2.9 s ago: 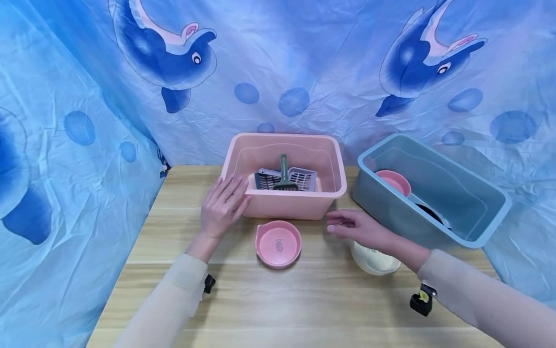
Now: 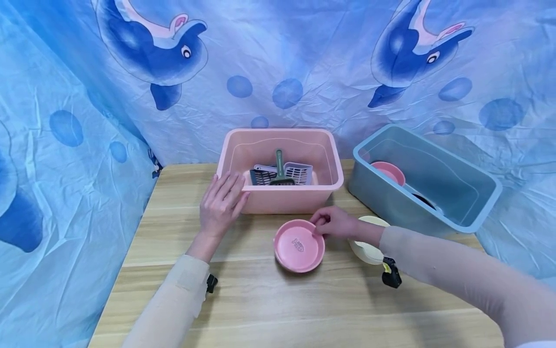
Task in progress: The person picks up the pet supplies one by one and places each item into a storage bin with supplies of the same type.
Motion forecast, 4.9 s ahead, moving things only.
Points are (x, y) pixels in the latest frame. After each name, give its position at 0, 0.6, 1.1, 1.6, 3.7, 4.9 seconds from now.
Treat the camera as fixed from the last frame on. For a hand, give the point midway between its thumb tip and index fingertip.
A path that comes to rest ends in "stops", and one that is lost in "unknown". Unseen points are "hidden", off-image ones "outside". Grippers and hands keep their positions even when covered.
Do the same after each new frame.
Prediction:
pink pet bowl: (299, 246) (342, 228) (394, 186) (425, 164) (430, 198) (430, 198)
right hand: (307, 231) (347, 205) (399, 161) (433, 144) unknown

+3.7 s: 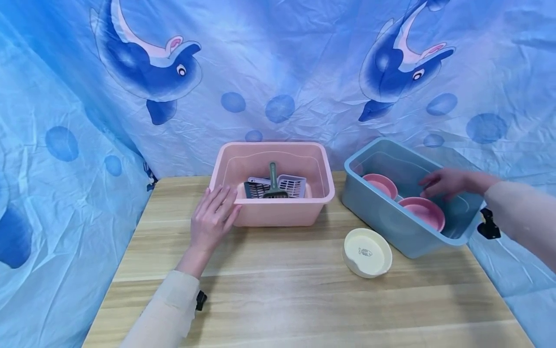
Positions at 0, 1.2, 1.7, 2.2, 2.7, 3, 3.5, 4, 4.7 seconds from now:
cream pet bowl: (367, 252) (367, 252) (367, 252) (367, 252) (367, 252) (367, 252) (363, 244) (354, 243) (350, 255)

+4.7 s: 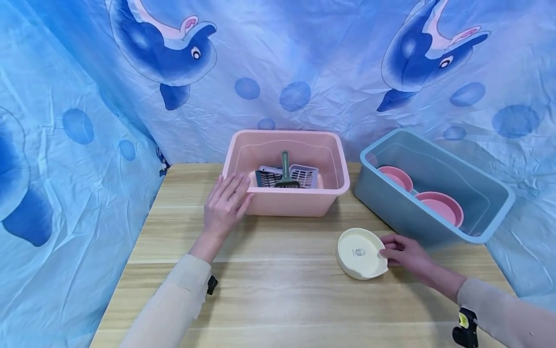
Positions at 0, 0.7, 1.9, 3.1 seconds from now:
cream pet bowl: (362, 253) (364, 261) (426, 164) (400, 184)
right hand: (377, 249) (373, 245) (435, 145) (404, 173)

